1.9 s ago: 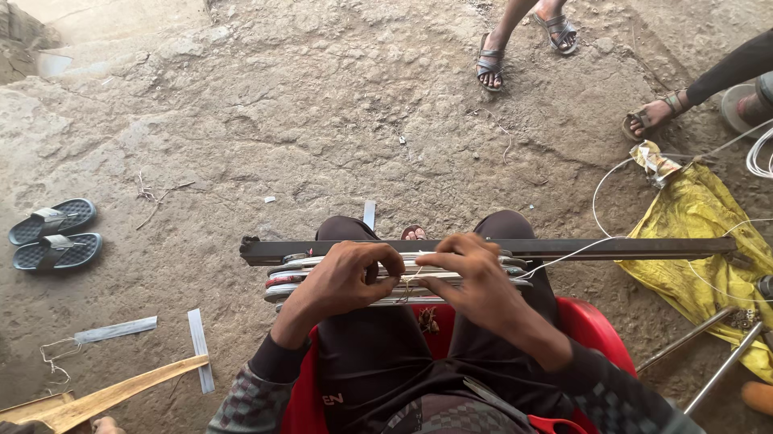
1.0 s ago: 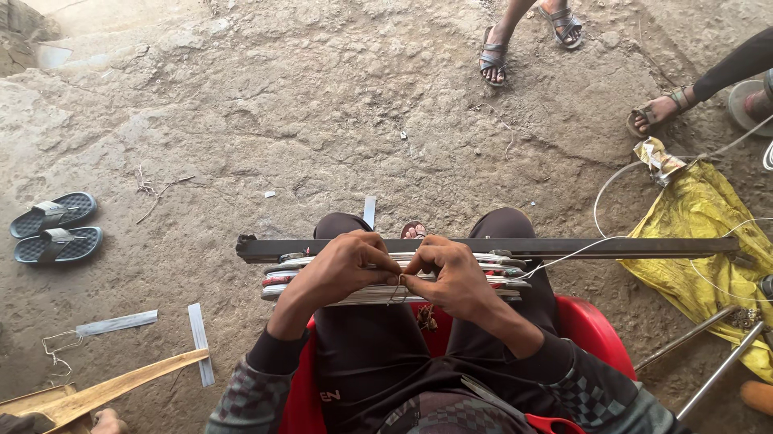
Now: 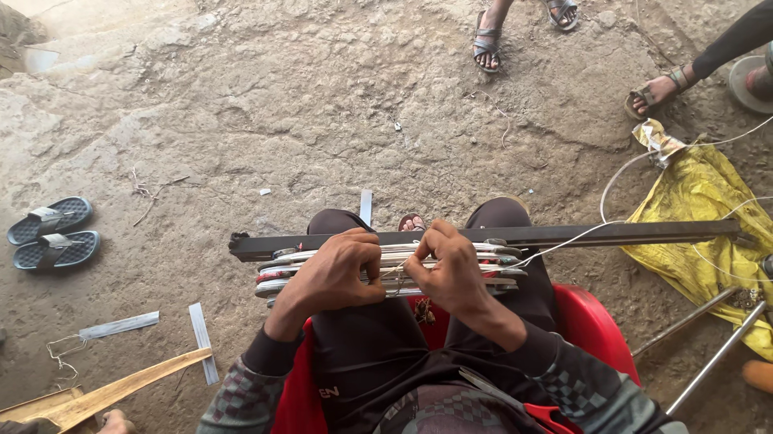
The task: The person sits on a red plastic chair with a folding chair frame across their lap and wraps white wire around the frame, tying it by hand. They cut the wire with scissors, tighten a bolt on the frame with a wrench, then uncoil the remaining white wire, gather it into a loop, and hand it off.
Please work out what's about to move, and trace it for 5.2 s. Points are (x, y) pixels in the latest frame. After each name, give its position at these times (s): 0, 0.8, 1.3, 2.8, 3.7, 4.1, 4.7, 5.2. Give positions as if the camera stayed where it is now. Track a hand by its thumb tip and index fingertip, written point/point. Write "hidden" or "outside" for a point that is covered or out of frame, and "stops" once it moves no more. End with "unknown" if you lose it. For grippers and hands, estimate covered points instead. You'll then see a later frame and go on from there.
black metal frame with white wire coils: (441, 251) (418, 252) (408, 252) (420, 258) (426, 271) (430, 277) (424, 275) (421, 274)
red-handled scissors: (523, 407) (524, 413) (520, 415) (435, 281) (517, 409) stops
thin off-white tying string: (396, 268) (413, 256) (425, 253) (429, 241) (426, 271) (396, 304) hidden hidden
left hand: (380, 291)/(363, 279) (402, 258)/(397, 256) (398, 255)/(393, 239) (408, 238)/(404, 226) (394, 282)/(392, 277) (391, 305)/(388, 295) (418, 318)/(417, 290) (384, 294)/(370, 299)
right hand: (409, 253)/(423, 257) outside/(558, 371) outside/(560, 423) (459, 317)/(470, 281) (520, 376)/(509, 351) (412, 307)/(397, 292) (559, 329)/(563, 319) (457, 295)/(458, 287)

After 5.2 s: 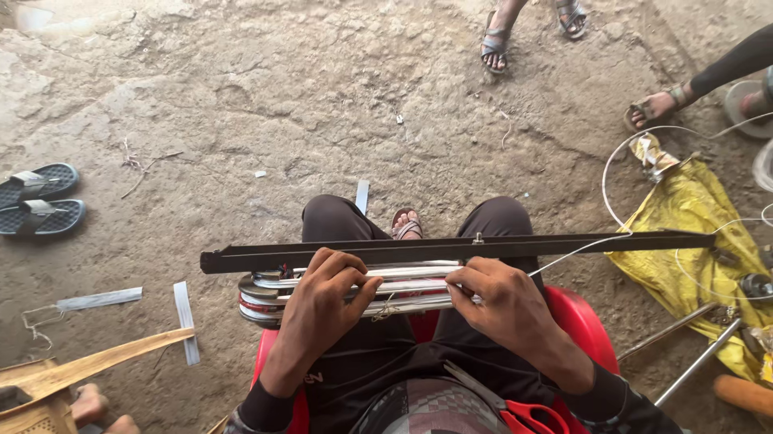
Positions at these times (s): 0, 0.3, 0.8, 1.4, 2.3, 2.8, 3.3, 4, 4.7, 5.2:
thin off-white tying string: hidden hidden (396, 292) (398, 290) hidden hidden hidden (384, 267) hidden hidden
left hand: (378, 282)/(364, 286) (380, 283)/(364, 287) (379, 287)/(368, 285) (375, 300)/(359, 294) (404, 291)/(428, 286) (396, 303)/(393, 302) (383, 296)/(395, 285) (378, 261)/(376, 249) (384, 297)/(387, 292) (387, 294)/(404, 288)
right hand: (451, 289)/(453, 281) (456, 285)/(457, 277) (413, 286)/(412, 278) (411, 283)/(408, 277) (402, 290)/(404, 287) (404, 286)/(401, 284) (401, 282)/(391, 272) (391, 293)/(387, 282) (393, 283)/(386, 283) (390, 277)/(399, 281)

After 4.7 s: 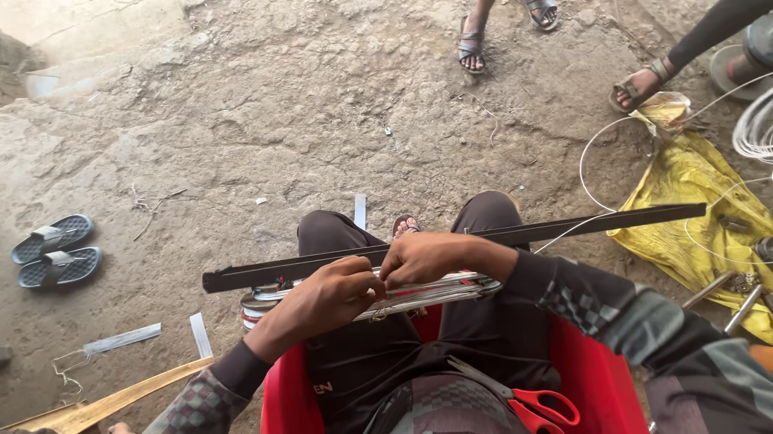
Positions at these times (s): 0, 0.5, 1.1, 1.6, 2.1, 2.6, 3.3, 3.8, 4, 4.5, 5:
thin off-white tying string: hidden hidden hidden hidden (395, 272) (404, 270) (398, 272) (397, 266) (398, 268) (396, 271) (399, 293)
left hand: (379, 301)/(382, 296) (382, 297)/(398, 290) (383, 295)/(386, 289) (380, 279)/(388, 256) (395, 311)/(389, 258) (390, 284)/(394, 272) (392, 277)/(395, 266) (391, 272)/(383, 262) (388, 272)/(380, 262) (385, 267)/(378, 266) (386, 292)/(392, 289)
right hand: (388, 286)/(383, 288) (386, 281)/(396, 285) (403, 298)/(388, 283) (391, 290)/(383, 286) (395, 271)/(393, 270) (410, 261)/(409, 264) (404, 274)/(400, 262) (405, 268)/(408, 260) (408, 272)/(408, 268) (412, 284)/(420, 291) (409, 301)/(419, 325)

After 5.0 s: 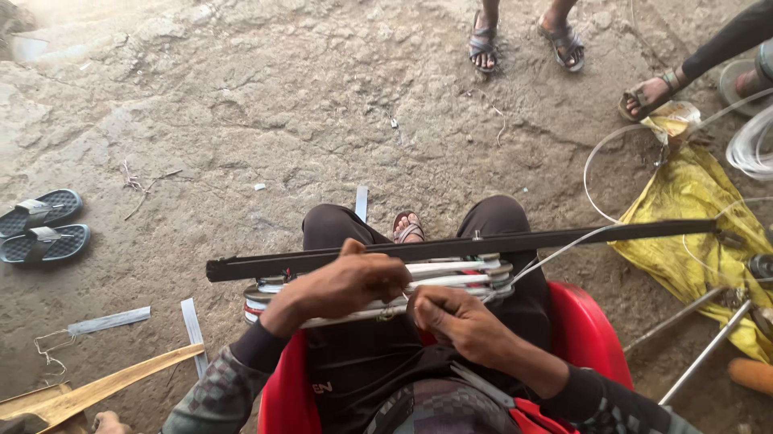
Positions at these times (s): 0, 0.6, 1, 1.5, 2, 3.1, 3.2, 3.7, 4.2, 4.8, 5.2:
thin off-white tying string: (407, 295) (404, 290) (402, 277) (401, 270) (406, 273) (398, 282) (399, 279) (396, 277) stops
left hand: (394, 294)/(399, 290) (407, 272)/(408, 265) (404, 276)/(403, 265) (397, 285)/(397, 258) (393, 291)/(399, 282) (393, 281)/(392, 266) (390, 281)/(390, 269) (388, 280)/(388, 268) (387, 278)/(387, 266) stops
right hand: (418, 304)/(426, 330) (391, 344)/(426, 332) (397, 289)/(412, 263) (404, 268)/(406, 264) (409, 250)/(418, 251) (411, 288)/(399, 275) (414, 286)/(400, 275) (402, 284)/(398, 272) (404, 281)/(399, 272) (398, 281)/(399, 268) (397, 276)/(404, 272)

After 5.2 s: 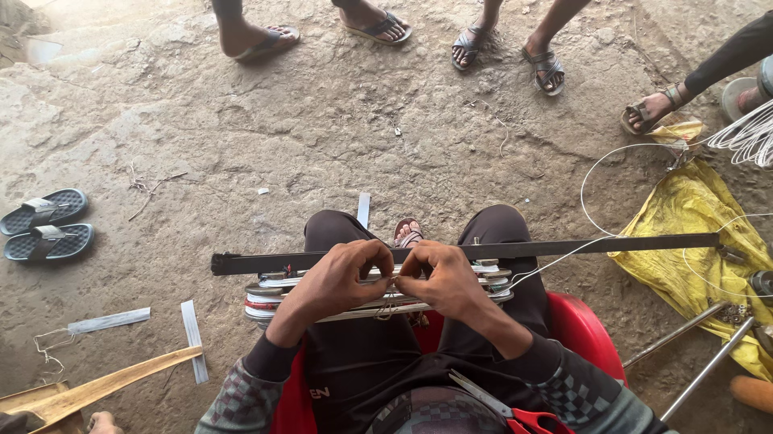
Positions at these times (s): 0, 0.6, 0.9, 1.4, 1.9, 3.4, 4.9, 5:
red-handled scissors: (507, 411) (507, 411) (507, 411) (507, 411) (507, 411) (507, 411) (488, 372) (486, 357)
thin off-white tying string: (393, 280) (399, 278) (399, 280) (404, 280) (410, 286) (401, 293) (441, 255) (443, 258)
left hand: (389, 283)/(385, 269) (392, 276)/(394, 267) (395, 283)/(392, 273) (394, 287)/(385, 279) (390, 292)/(383, 282) (387, 299)/(384, 289) (427, 261)/(425, 247) (430, 261)/(425, 251)
right hand: (397, 283)/(404, 280) (404, 284)/(410, 279) (404, 284)/(407, 275) (412, 285)/(417, 281) (431, 286)/(437, 283) (408, 287)/(409, 282) (487, 420)/(497, 381) (483, 402)/(498, 365)

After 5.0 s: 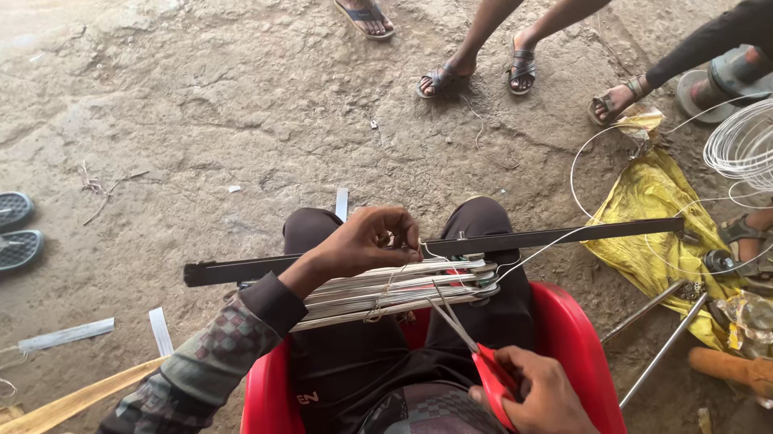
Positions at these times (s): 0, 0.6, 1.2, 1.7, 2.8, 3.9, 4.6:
black metal frame with white wire coils: (401, 268) (401, 268) (401, 268) (404, 288) (401, 280) (405, 274) (395, 268)
red-handled scissors: (476, 350) (423, 291) (513, 386) (497, 403) stops
thin off-white tying string: (430, 253) (427, 251) (432, 255) (421, 280) (356, 278) (381, 266) (387, 281)
left hand: (417, 257)/(411, 246) (416, 255)/(410, 243) (416, 253)/(408, 242) (412, 294)/(407, 282) (353, 308)/(340, 295) (351, 302)/(336, 289) (344, 279)/(332, 263)
right hand: (473, 394)/(485, 356) (434, 330)/(449, 298) (552, 412)/(542, 388) (434, 325)/(426, 264) (363, 279)/(359, 276) (395, 260)/(380, 252) (635, 401)/(640, 403)

